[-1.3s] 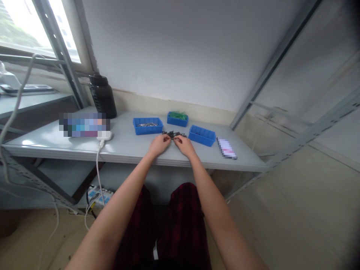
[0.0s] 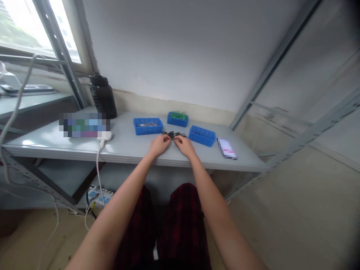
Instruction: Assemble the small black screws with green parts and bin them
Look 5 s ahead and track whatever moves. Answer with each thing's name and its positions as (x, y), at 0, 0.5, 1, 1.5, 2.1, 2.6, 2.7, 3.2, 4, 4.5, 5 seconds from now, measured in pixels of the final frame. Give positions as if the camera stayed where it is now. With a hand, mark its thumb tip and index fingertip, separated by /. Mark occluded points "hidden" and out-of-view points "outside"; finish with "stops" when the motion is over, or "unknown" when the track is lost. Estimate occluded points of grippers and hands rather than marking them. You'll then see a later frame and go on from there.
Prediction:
left hand: (169, 141)/(171, 141) (170, 141)/(171, 141) (169, 141)/(171, 141) (170, 141)/(171, 141) (169, 141)/(171, 141) (170, 141)/(171, 141) (170, 141)/(171, 141) (169, 140)/(171, 141) (171, 139)/(172, 141) (164, 137)/(166, 136) (165, 140)/(166, 141)
right hand: (174, 141)/(172, 140) (174, 140)/(172, 140) (174, 140)/(172, 139) (175, 140)/(172, 140) (174, 141)/(172, 140) (174, 141)/(172, 140) (174, 140)/(172, 140) (175, 140)/(172, 140) (172, 141)/(170, 140) (199, 129)/(197, 127) (172, 141)/(170, 139)

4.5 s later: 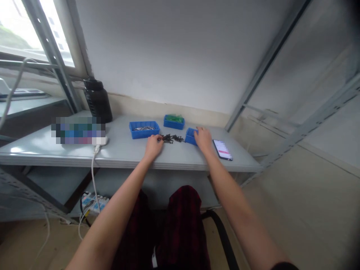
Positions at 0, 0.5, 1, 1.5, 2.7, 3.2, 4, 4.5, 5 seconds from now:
left hand: (161, 140)/(163, 139) (162, 143)/(163, 144) (165, 141)/(167, 143) (168, 142)/(170, 144) (167, 141)/(168, 143) (167, 142)/(169, 144) (167, 143)/(168, 143) (165, 141)/(167, 142) (164, 139)/(166, 139)
right hand: (195, 131)/(193, 129) (169, 143)/(167, 142) (168, 141)/(165, 140) (171, 139)/(168, 138) (171, 138)/(169, 139) (171, 139)/(169, 140) (170, 141)/(168, 140) (169, 143)/(167, 142) (174, 137)/(173, 138)

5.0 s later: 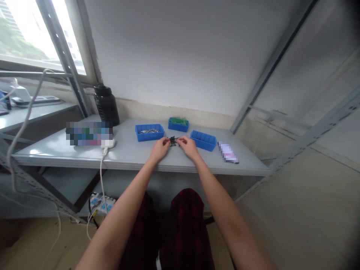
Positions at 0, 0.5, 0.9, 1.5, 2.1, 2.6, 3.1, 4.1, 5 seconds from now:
small black screw: (177, 140) (186, 137) hidden hidden hidden hidden hidden hidden hidden
right hand: (178, 139)/(177, 140) (187, 141)/(184, 137) (174, 148)/(173, 145) (175, 147)/(173, 145) (178, 145)/(176, 146) (177, 147)/(175, 143) (175, 147)/(173, 146) (176, 144)/(174, 143) (177, 145)/(174, 145)

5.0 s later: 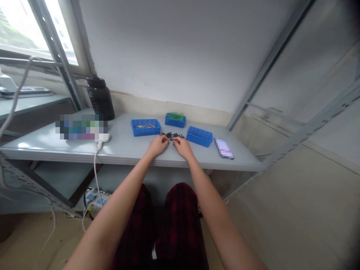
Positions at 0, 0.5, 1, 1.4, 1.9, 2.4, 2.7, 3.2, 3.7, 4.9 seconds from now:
small black screw: (171, 140) (171, 139) (170, 139) (183, 134) hidden hidden hidden hidden hidden hidden
right hand: (173, 141)/(171, 140) (174, 141)/(171, 141) (173, 140)/(171, 139) (183, 132)/(182, 131) (179, 140)/(178, 137) (172, 142)/(170, 142) stops

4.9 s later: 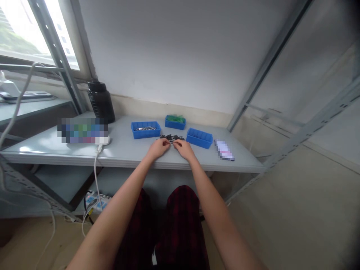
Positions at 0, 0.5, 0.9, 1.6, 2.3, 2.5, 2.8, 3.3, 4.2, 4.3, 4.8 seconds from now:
small black screw: (172, 143) (172, 143) (172, 142) (172, 142) (172, 142) (172, 142) (172, 142) (172, 142) (172, 140) (173, 141) (190, 132)
right hand: (174, 144)/(171, 145) (174, 143)/(172, 145) (174, 143)/(172, 145) (174, 144)/(172, 145) (174, 144)/(172, 146) (174, 143)/(172, 146) (175, 143)/(173, 144) (173, 143)/(172, 144) (175, 143)/(173, 145) (175, 142)/(174, 144) (190, 133)/(188, 134)

